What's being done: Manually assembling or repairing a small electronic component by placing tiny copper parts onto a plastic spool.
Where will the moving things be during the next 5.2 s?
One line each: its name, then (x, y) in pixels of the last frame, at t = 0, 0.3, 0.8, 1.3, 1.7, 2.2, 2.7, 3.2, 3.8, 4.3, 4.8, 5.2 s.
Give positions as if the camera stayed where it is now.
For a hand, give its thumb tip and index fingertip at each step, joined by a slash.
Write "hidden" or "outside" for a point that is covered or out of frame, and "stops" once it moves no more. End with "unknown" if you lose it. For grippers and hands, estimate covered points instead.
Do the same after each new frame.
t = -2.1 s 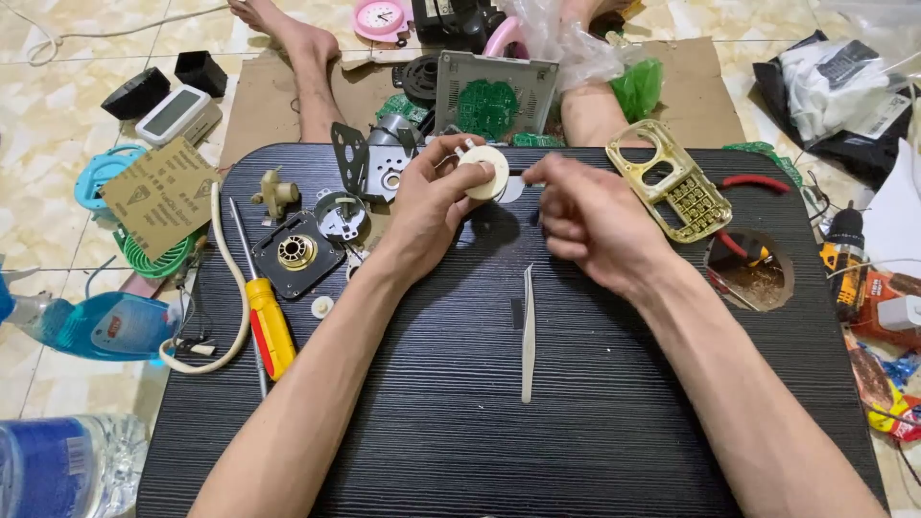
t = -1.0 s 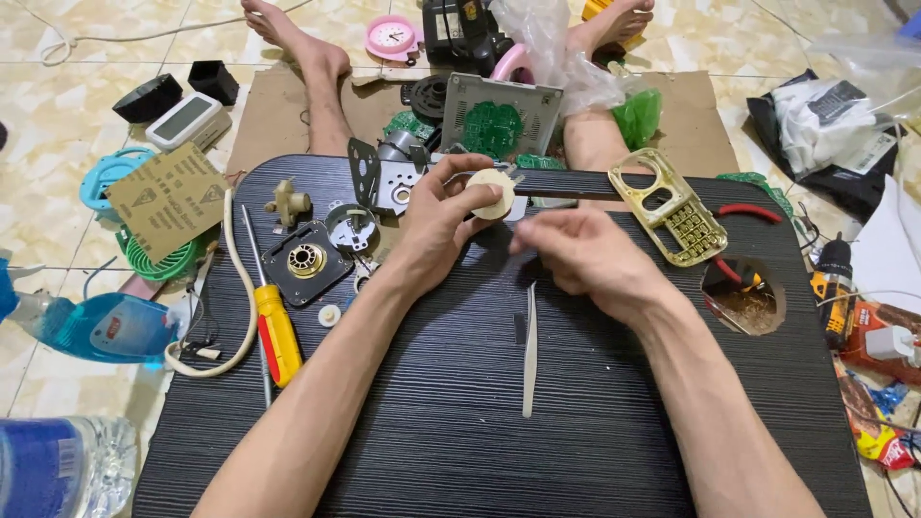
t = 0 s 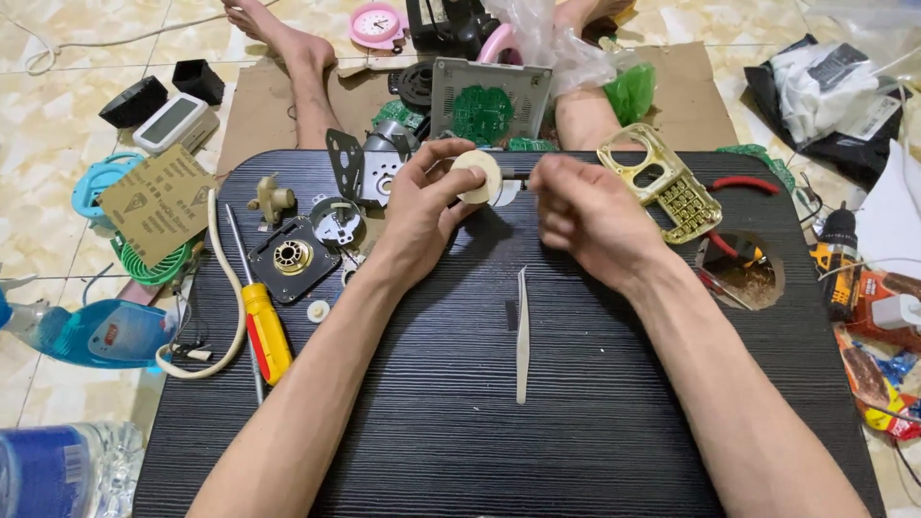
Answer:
bundle of thin copper wire: (587, 187) (591, 173) (593, 173) (595, 174) (590, 176) (584, 179) (592, 181) (601, 183) (582, 179) (587, 174) (593, 168) (592, 167)
right hand: (545, 161)/(532, 180) (633, 114)/(613, 117) (503, 190)/(514, 217) (640, 113)/(619, 124) (509, 210)/(512, 231) (621, 122)/(601, 118) (511, 199)/(515, 224) (627, 110)/(603, 129) (612, 119)/(599, 144) (550, 136)/(522, 153) (625, 112)/(618, 132) (545, 139)/(524, 165)

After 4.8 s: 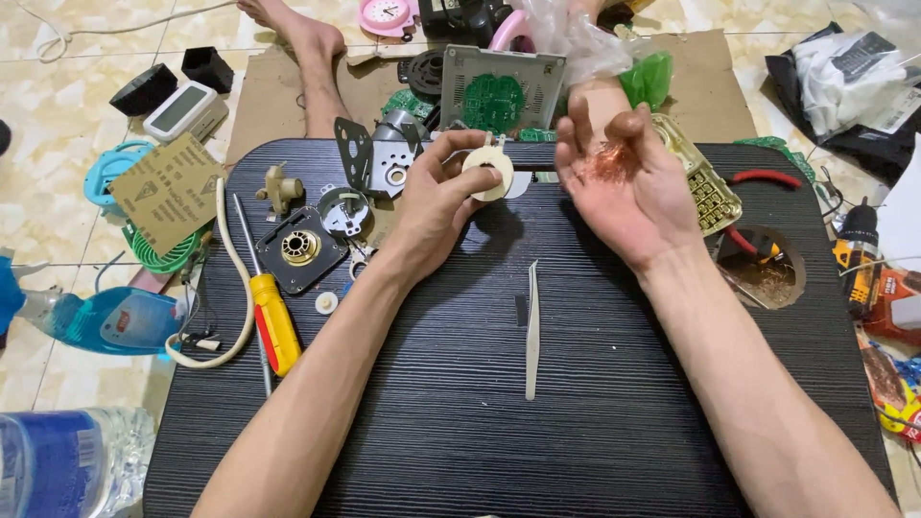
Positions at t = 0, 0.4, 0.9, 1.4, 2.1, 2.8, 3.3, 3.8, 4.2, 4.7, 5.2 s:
bundle of thin copper wire: (610, 164) (609, 162) (607, 161) hidden hidden (620, 182) hidden hidden hidden hidden (605, 160)
right hand: (645, 105)/(638, 127) (561, 133)/(538, 159) (654, 102)/(640, 115) (551, 177)/(557, 210) (567, 126)/(551, 159) (668, 100)/(651, 118) (574, 146)/(568, 182) (583, 134)/(566, 147) (596, 133)/(582, 159) (575, 135)/(555, 144) (653, 99)/(633, 113)

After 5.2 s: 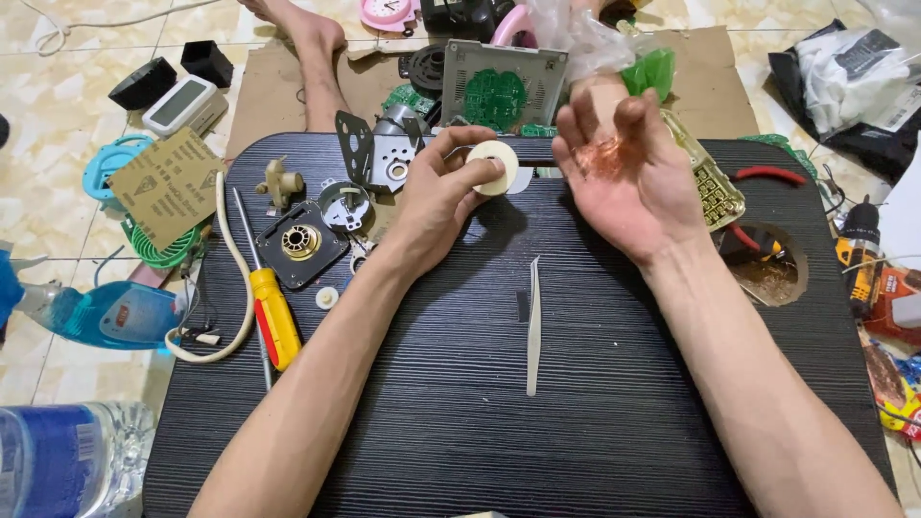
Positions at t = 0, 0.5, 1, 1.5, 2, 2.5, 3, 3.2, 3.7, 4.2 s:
bundle of thin copper wire: (607, 155) (608, 166) (608, 174) (605, 172) (601, 170) (597, 167) (605, 180) (608, 185) (605, 182) (603, 178)
right hand: (656, 93)/(636, 108) (542, 182)/(545, 212) (654, 96)/(633, 114) (575, 138)/(573, 176) (599, 113)/(575, 135) (641, 113)/(620, 126) (538, 200)/(540, 225) (623, 125)/(603, 150) (579, 128)/(570, 147) (629, 117)/(611, 140)

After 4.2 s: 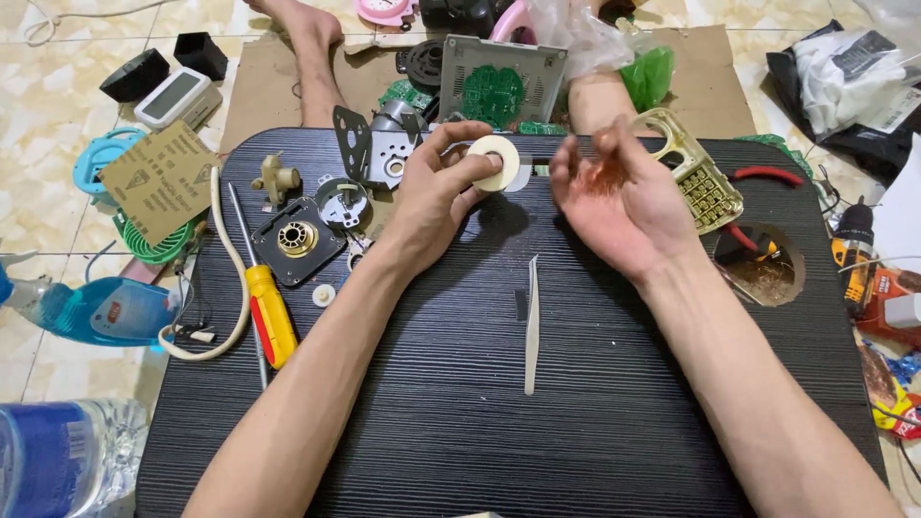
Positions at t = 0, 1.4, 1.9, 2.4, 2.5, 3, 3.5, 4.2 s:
right hand: (630, 115)/(611, 138) (558, 142)/(548, 158) (634, 116)/(614, 133) (591, 123)/(571, 150) (570, 139)/(548, 168) (636, 125)/(610, 140) (603, 111)/(580, 131) (630, 114)/(618, 137)

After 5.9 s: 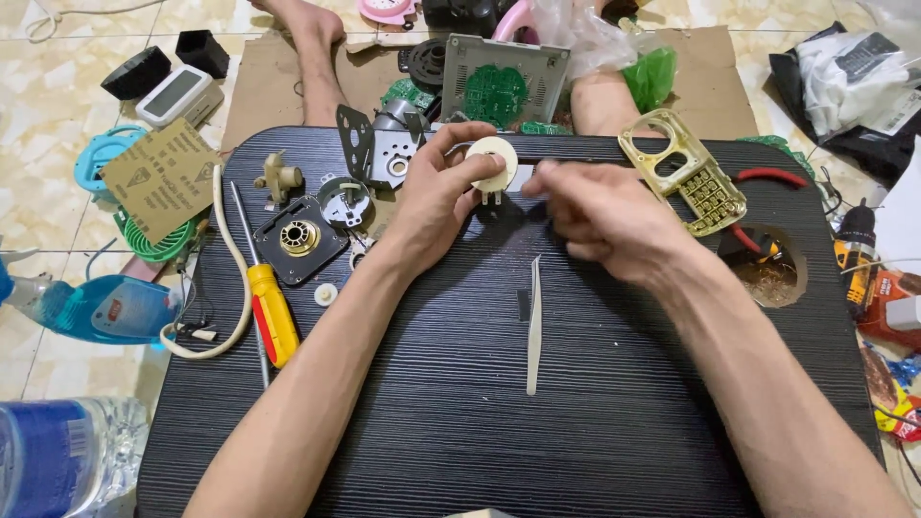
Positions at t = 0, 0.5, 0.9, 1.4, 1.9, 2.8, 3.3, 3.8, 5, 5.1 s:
bundle of thin copper wire: (605, 167) (601, 164) (600, 163) (598, 163) hidden hidden (617, 168) (611, 195) (605, 176) (599, 166)
right hand: (545, 162)/(533, 191) (650, 106)/(625, 113) (541, 171)/(532, 201) (636, 100)/(618, 110) (549, 178)/(534, 204) (559, 185)/(557, 213) (636, 101)/(610, 108) (616, 110)/(612, 156) (644, 113)/(622, 142) (652, 108)/(630, 121)

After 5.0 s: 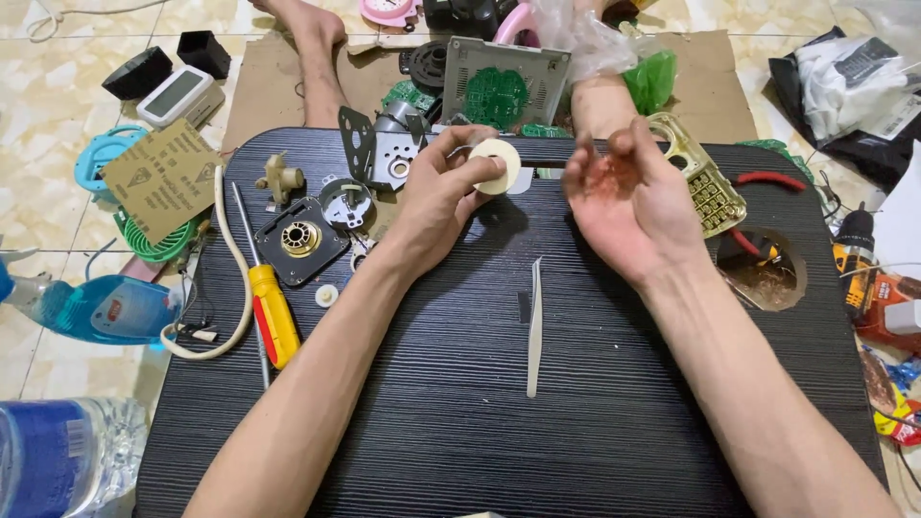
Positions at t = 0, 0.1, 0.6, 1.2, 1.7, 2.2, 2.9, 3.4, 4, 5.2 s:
right hand: (646, 114)/(624, 143) (654, 109)/(633, 122) (569, 139)/(551, 158) (643, 116)/(622, 131) (623, 125)/(611, 147) (644, 97)/(625, 116) (636, 103)/(618, 130) (568, 134)/(549, 159) (648, 113)/(624, 136) (580, 153)/(566, 183)

